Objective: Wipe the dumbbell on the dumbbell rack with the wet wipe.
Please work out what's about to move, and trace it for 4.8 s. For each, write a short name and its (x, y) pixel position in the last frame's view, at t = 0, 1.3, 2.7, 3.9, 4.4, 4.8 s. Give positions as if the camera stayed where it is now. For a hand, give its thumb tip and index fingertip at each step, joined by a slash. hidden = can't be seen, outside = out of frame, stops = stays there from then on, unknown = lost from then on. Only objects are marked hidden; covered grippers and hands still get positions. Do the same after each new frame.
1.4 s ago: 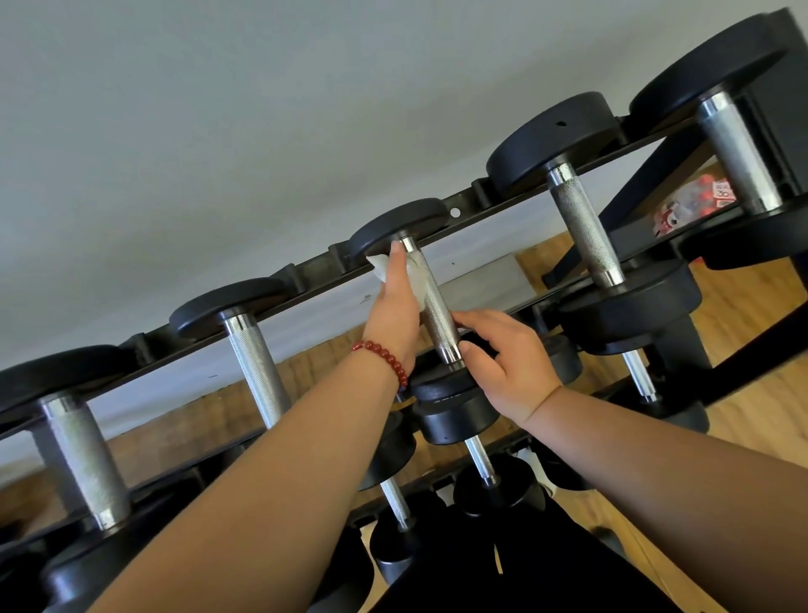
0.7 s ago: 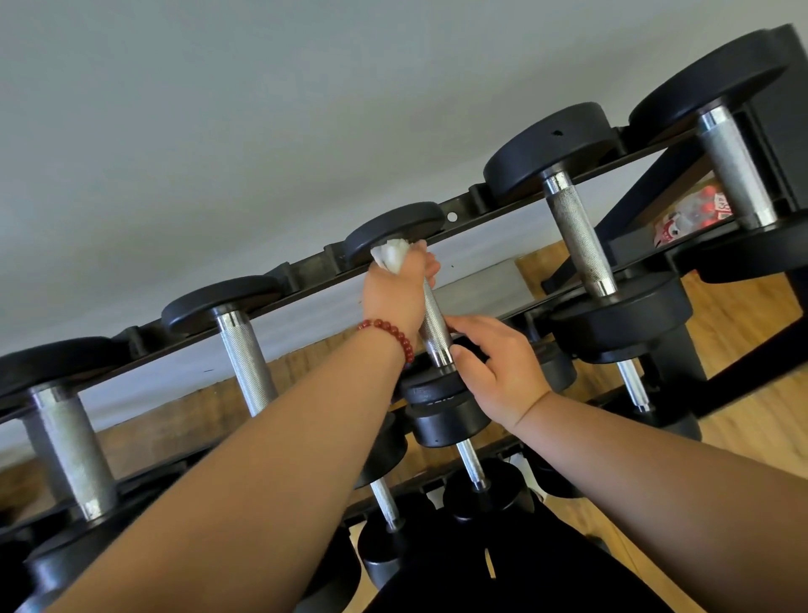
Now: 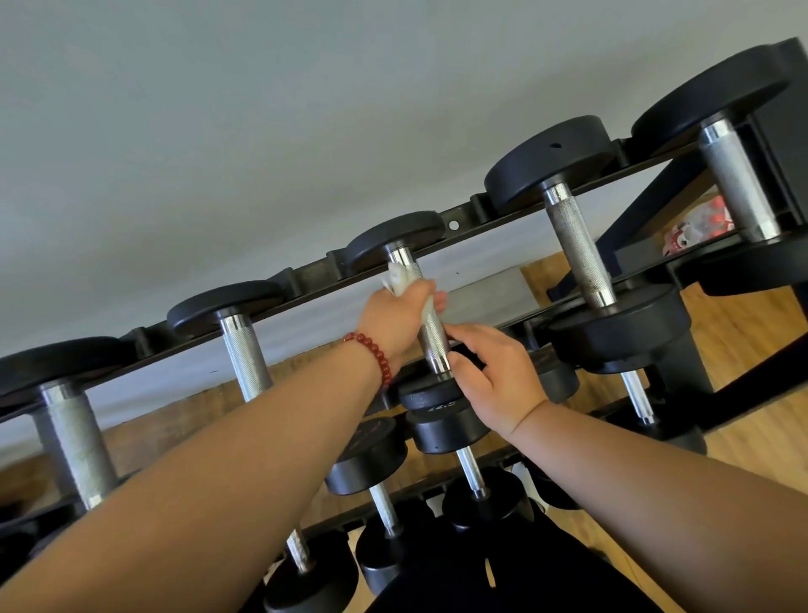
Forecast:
white wet wipe: (400, 278) (400, 298) (410, 313) (424, 344) (428, 338) (411, 340)
left hand: (429, 278)/(428, 284) (433, 282)/(438, 299) (455, 318)/(450, 327) (415, 351)/(408, 324) (391, 334)/(391, 318) (379, 346)/(390, 324)
right hand: (450, 348)/(432, 324) (452, 351)/(435, 322) (445, 363)/(462, 331) (434, 325)/(436, 289) (445, 314)/(425, 310) (432, 348)/(410, 328)

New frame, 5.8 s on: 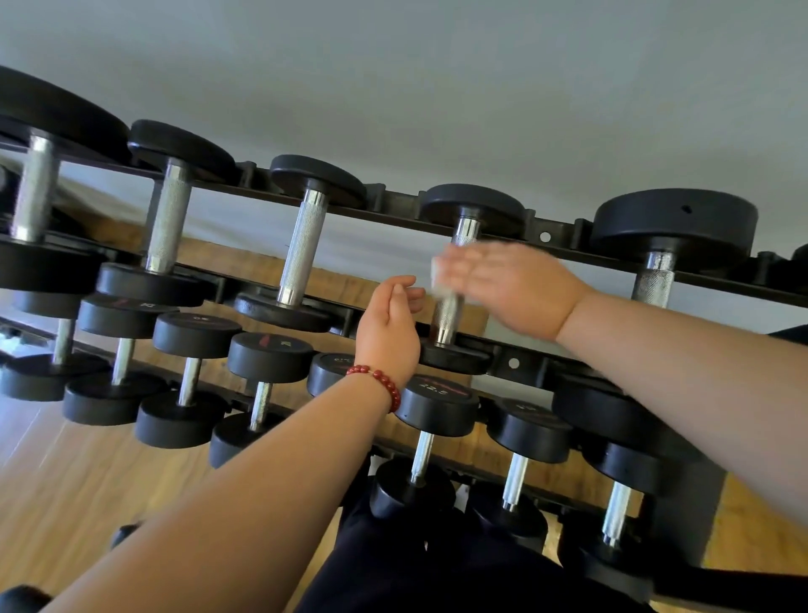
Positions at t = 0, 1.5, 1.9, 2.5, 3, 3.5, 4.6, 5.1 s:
white wet wipe: (441, 276) (437, 287) (432, 296) (433, 316) (464, 287) (468, 282) (465, 276) (470, 270)
left hand: (394, 288)/(417, 279) (395, 290)/(415, 280) (393, 290)/(414, 279) (392, 289)/(416, 280) (397, 289)/(422, 283) (402, 287)/(425, 286) (417, 284)/(435, 289) (434, 290)/(444, 287)
right hand: (473, 282)/(443, 273) (467, 301)/(440, 288) (465, 306)/(435, 299) (464, 329)/(433, 320) (465, 278)/(475, 247) (465, 266)/(466, 244) (459, 279)/(467, 246) (466, 268)/(466, 241)

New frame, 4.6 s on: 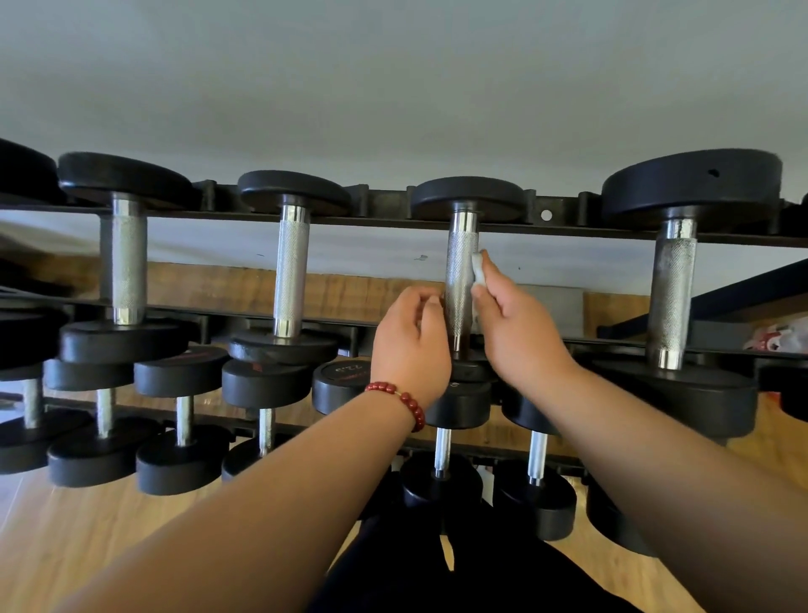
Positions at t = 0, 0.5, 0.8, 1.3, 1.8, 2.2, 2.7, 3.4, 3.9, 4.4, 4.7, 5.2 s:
white wet wipe: (477, 276) (481, 266) (478, 294) (479, 273) (477, 265) (478, 315) (473, 298) (471, 293) (472, 274) (473, 316) (474, 318) (484, 319)
left hand: (429, 294)/(449, 296) (449, 298)/(459, 292) (478, 344)/(463, 297) (471, 355)/(445, 293) (461, 351)/(449, 294) (462, 350)/(448, 296) (468, 354)/(444, 295) (469, 354)/(451, 314) (423, 329)/(450, 323) (418, 329)/(445, 323) (419, 331)/(436, 312) (415, 333)/(430, 314)
right hand: (473, 281)/(473, 242) (478, 266)/(470, 235) (478, 294)/(473, 256) (478, 268)/(472, 232) (477, 266)/(474, 230) (468, 303)/(455, 268) (450, 281)/(441, 266) (449, 283)/(438, 266) (454, 264)/(445, 249) (444, 328)/(437, 297) (451, 336)/(439, 307) (458, 340)/(446, 311)

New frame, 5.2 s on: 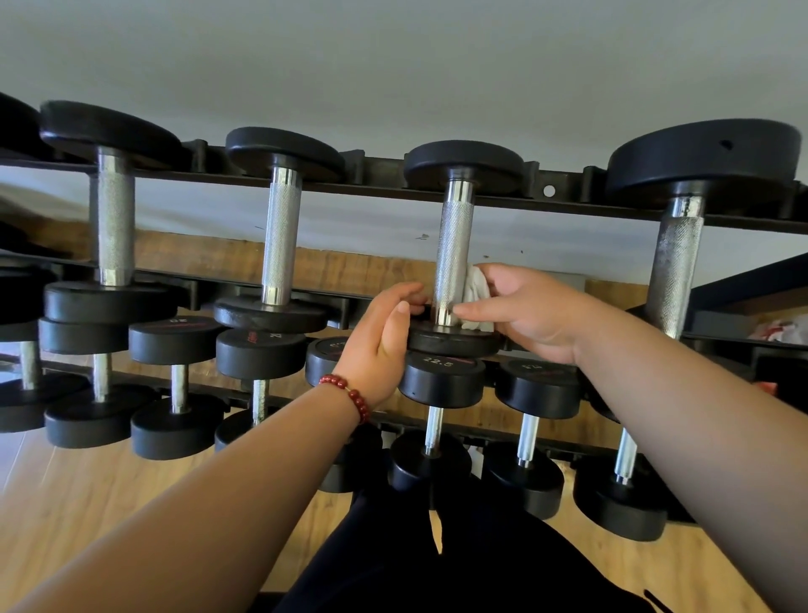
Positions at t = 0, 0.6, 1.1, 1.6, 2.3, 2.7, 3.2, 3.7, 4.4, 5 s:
white wet wipe: (476, 294) (464, 291) (475, 291) (489, 304) (499, 363) (494, 380) (599, 355) (705, 312) (683, 243) (677, 249)
left hand: (404, 305)/(422, 288) (404, 304)/(414, 277) (402, 301)/(417, 279) (439, 313)/(443, 284) (470, 411)/(470, 343) (457, 435)/(469, 355) (585, 406)/(596, 324) (702, 347)/(699, 265) (677, 305)/(659, 266) (657, 308)/(648, 271)
right hand: (449, 314)/(438, 285) (434, 311)/(427, 286) (444, 301)/(440, 278) (506, 324)/(474, 272) (534, 417)/(504, 353) (536, 448)/(509, 374) (638, 427)/(621, 352) (740, 364)/(728, 293) (715, 302)/(680, 246) (727, 264)/(690, 226)

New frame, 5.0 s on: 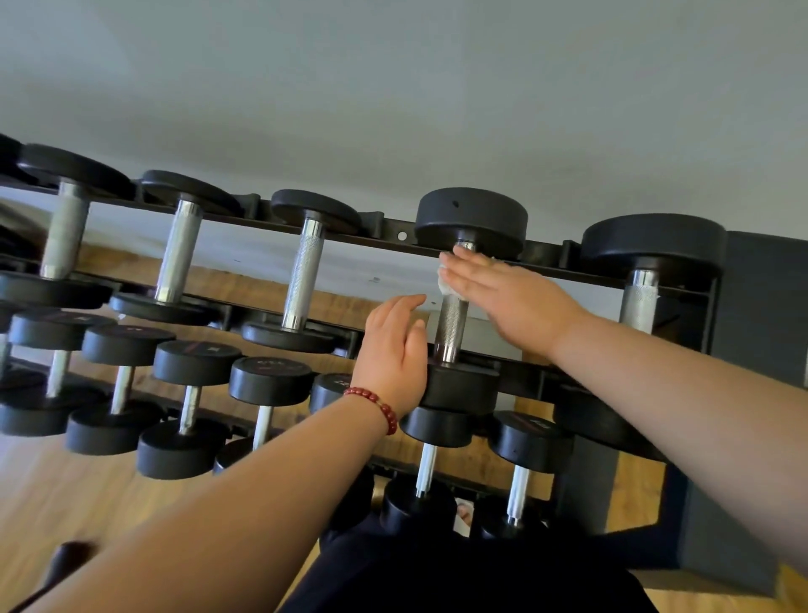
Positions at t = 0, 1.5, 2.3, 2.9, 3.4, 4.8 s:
white wet wipe: (448, 279) (448, 274) (446, 281) (439, 315) (446, 270) (435, 332)
left hand: (415, 319)/(423, 293) (429, 345)/(431, 329) (426, 341)/(427, 331) (421, 341)/(418, 325) stops
right hand: (497, 296)/(442, 260) (499, 308)/(441, 263) (498, 305)/(438, 267) (493, 332)/(434, 312) (494, 293)/(446, 261) (485, 346)/(429, 345)

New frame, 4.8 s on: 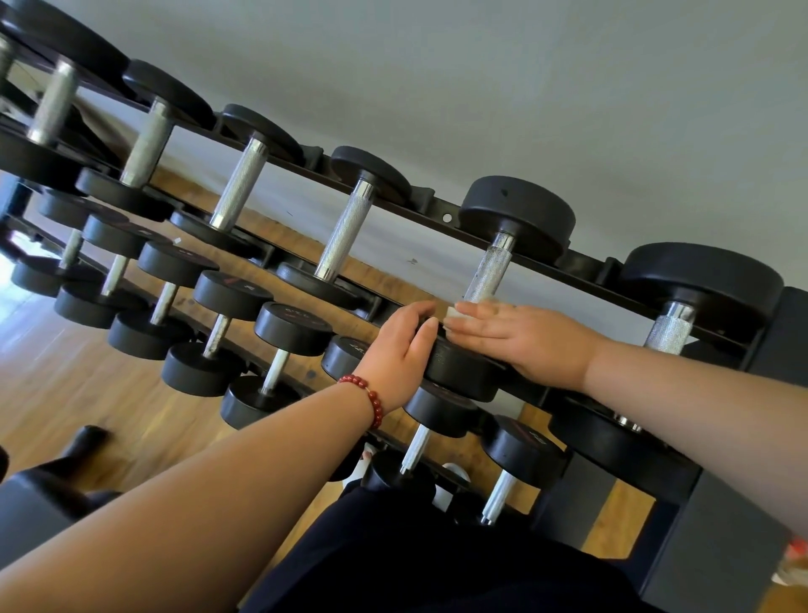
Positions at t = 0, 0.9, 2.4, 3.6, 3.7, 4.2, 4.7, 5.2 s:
white wet wipe: (454, 315) (496, 275) (482, 294) (472, 325) (472, 314) (475, 327) (480, 318) (475, 300)
right hand: (500, 340)/(445, 324) (498, 259)/(514, 249) (492, 260)/(484, 265) (435, 276)/(450, 295) (438, 268)/(456, 281) (436, 296)/(451, 312) (458, 274)/(470, 287) (463, 263)/(468, 270)

